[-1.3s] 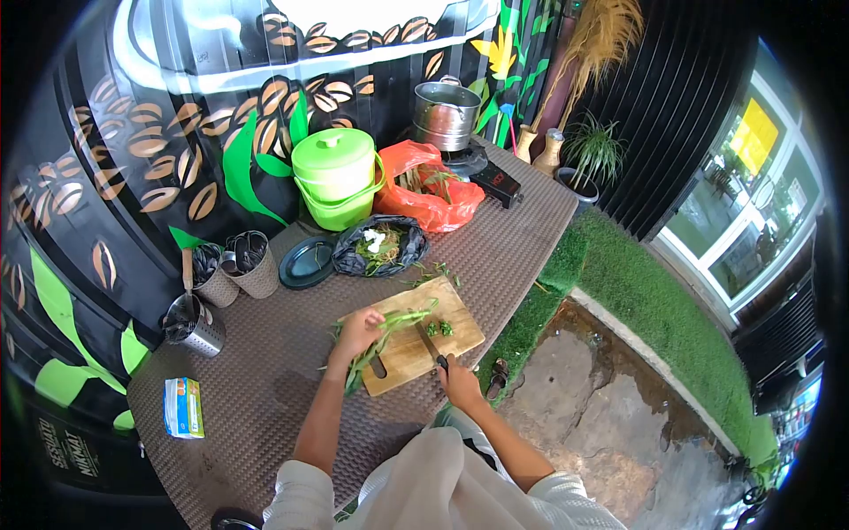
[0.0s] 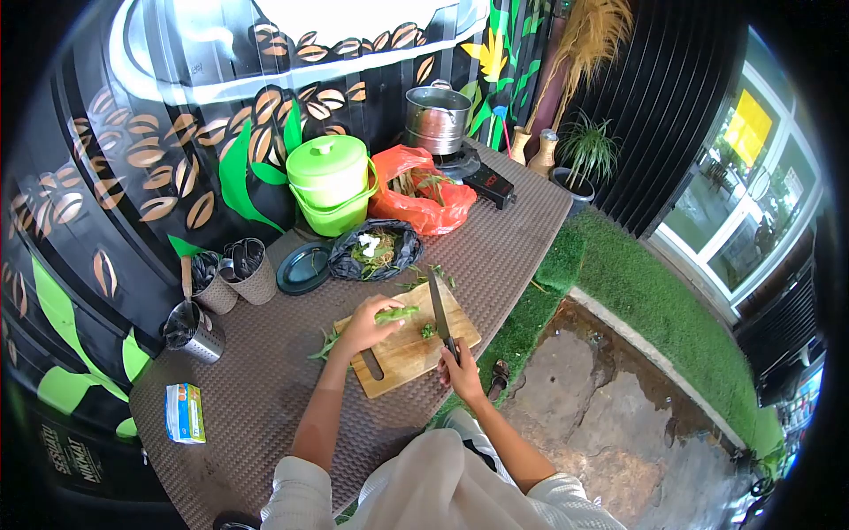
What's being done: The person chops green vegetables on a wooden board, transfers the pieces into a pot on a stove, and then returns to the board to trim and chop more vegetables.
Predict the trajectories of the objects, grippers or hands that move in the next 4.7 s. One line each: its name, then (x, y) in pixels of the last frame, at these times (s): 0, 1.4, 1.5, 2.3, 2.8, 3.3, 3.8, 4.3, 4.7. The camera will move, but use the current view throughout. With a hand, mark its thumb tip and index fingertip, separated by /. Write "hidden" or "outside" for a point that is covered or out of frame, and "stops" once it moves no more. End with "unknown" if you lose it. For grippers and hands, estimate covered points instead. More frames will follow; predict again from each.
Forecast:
black-handled kitchen knife: (442, 318) (419, 308) (416, 305) (389, 304) (376, 233) (377, 235) (388, 265) (412, 279) (406, 307)
leafy green vegetable stalk: (367, 326) (387, 356) (386, 356) (383, 356) (360, 306) (363, 314) (371, 323) (377, 341) (381, 336)
left hand: (404, 322)/(400, 305) (407, 319)/(407, 305) (407, 317)/(407, 303) (397, 314)/(398, 309) (370, 273)/(367, 265) (381, 286)/(377, 277) (383, 293)/(377, 281) (393, 307)/(389, 298) (392, 305)/(388, 294)
right hand: (444, 345)/(447, 348) (426, 320)/(417, 337) (424, 319)/(408, 325) (404, 324)/(406, 301) (384, 236)/(384, 245) (385, 250)/(396, 247) (389, 296)/(389, 295) (409, 309)/(412, 307) (420, 317)/(408, 338)

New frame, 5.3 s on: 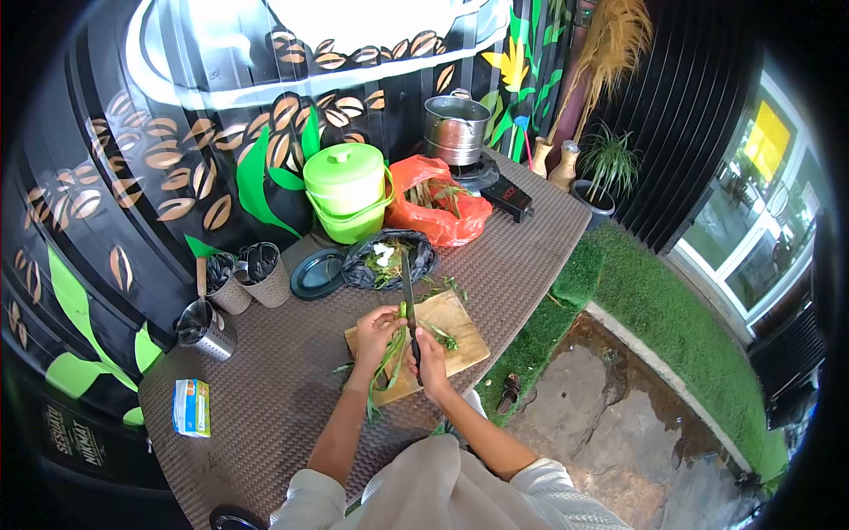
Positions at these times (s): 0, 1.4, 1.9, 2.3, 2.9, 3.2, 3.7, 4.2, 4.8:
leafy green vegetable stalk: (393, 347) (386, 362) (390, 363) (380, 359) (382, 360) (379, 359) (364, 356) (369, 348) (383, 344)
left hand: (404, 319)/(399, 307) (405, 328)/(402, 321) (402, 329)/(403, 324) (404, 325)/(405, 315) (402, 319)/(405, 311) (395, 320)/(401, 315) (381, 314)/(383, 307) (385, 312)/(387, 302) (390, 301)/(390, 288)
right hand: (421, 324)/(413, 341) (403, 334)/(404, 336) (406, 344)/(408, 346) (416, 347)/(411, 345) (418, 339)/(408, 330) (405, 341)/(412, 318) (418, 320)/(421, 338) (421, 328)/(405, 333) (405, 329)/(384, 337)

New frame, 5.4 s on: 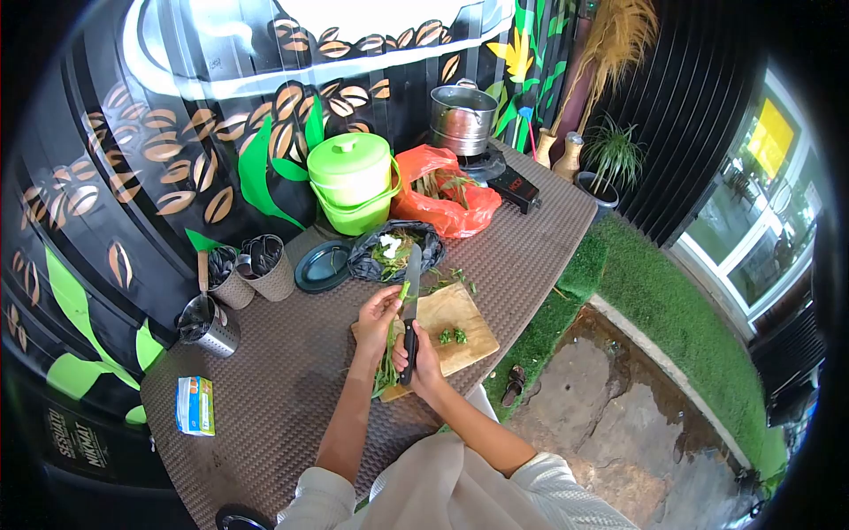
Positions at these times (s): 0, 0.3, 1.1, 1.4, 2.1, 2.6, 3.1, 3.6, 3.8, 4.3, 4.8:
black-handled kitchen knife: (410, 310) (410, 314) (423, 307) (411, 320) (414, 319) (423, 320) (418, 325) (411, 327) (413, 341) (417, 329) (409, 333)
left hand: (401, 297)/(400, 284) (406, 302)/(404, 290) (396, 311)/(396, 287) (400, 307)/(395, 284) (404, 315)/(398, 290) (397, 307)/(394, 292) (404, 307)/(401, 292) (405, 308)/(401, 294) (406, 310)/(401, 296) (399, 301)/(393, 291) (398, 297)/(387, 291)
right hand: (417, 318)/(407, 349) (415, 317)/(408, 344) (416, 323)/(411, 332) (422, 327)/(412, 340) (423, 321)/(416, 346) (425, 323)/(422, 340) (428, 329)/(423, 354) (420, 325)/(412, 347) (413, 330)/(405, 330) (423, 318)/(408, 331) (417, 338)/(401, 341)

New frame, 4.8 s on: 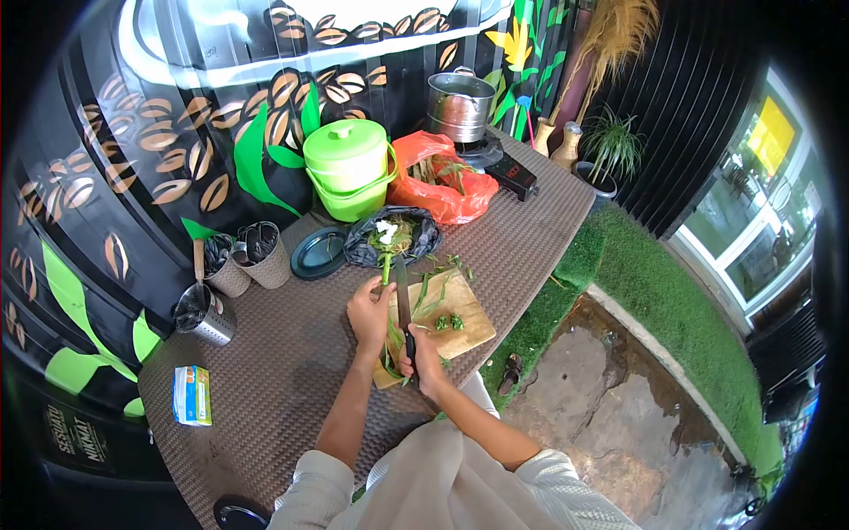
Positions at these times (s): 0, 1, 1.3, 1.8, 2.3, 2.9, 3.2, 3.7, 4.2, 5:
black-handled kitchen knife: (405, 318) (401, 309) (410, 310) (412, 313) (423, 299) (412, 294) (410, 295) (412, 300) (403, 304) (411, 300)
leafy green vegetable stalk: (389, 318) (399, 305) (399, 302) (406, 296) (394, 299) (395, 292) (394, 291) (393, 289) (386, 297) (397, 299)
left hand: (393, 282)/(383, 276) (390, 291)/(387, 276) (396, 288)/(390, 272) (405, 288)/(402, 272) (387, 278)/(386, 274) (389, 271)/(385, 271) (392, 272)/(382, 269) (401, 281)/(390, 275) (380, 275)/(371, 275) (402, 303)/(401, 291)
right hand: (413, 323)/(397, 326) (409, 320)/(408, 309) (419, 314)/(408, 320) (417, 308)/(410, 315) (432, 310)/(419, 318) (420, 315)/(414, 305) (417, 312)/(411, 303) (418, 303)/(409, 303) (414, 308)/(414, 328) (421, 296)/(422, 324)

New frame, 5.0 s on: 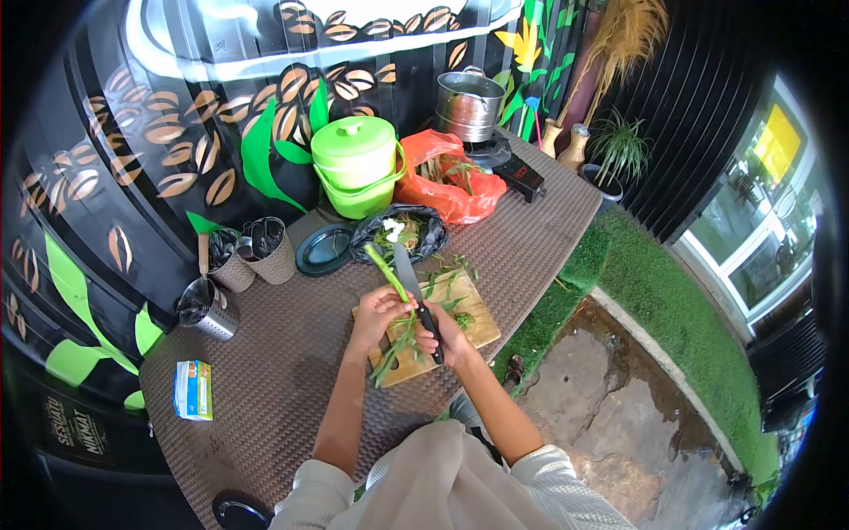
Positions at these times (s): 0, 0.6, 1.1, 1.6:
left hand: (408, 303)/(408, 290) (395, 282)/(386, 280) (400, 286)/(389, 285) (399, 289)/(391, 287)
right hand: (428, 296)/(428, 324) (419, 312)/(404, 314) (416, 306)/(403, 311) (411, 306)/(403, 302)

